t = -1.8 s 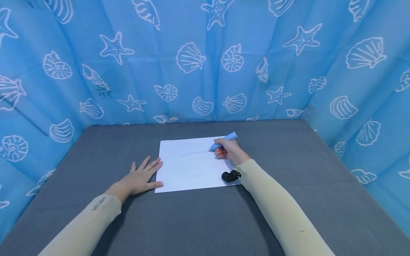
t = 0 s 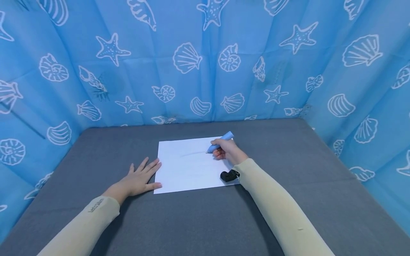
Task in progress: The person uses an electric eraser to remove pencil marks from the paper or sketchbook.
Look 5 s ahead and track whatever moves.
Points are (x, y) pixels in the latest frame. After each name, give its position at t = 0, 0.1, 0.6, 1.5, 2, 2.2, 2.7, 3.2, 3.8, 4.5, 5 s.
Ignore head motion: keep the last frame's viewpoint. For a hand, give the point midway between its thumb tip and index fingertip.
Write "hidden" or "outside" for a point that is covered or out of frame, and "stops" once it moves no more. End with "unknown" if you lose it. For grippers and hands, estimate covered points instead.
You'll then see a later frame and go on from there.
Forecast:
right hand: (216, 144) (217, 144) (219, 144) (217, 144) (217, 143) (218, 143) (218, 144) (222, 137) (216, 143) stops

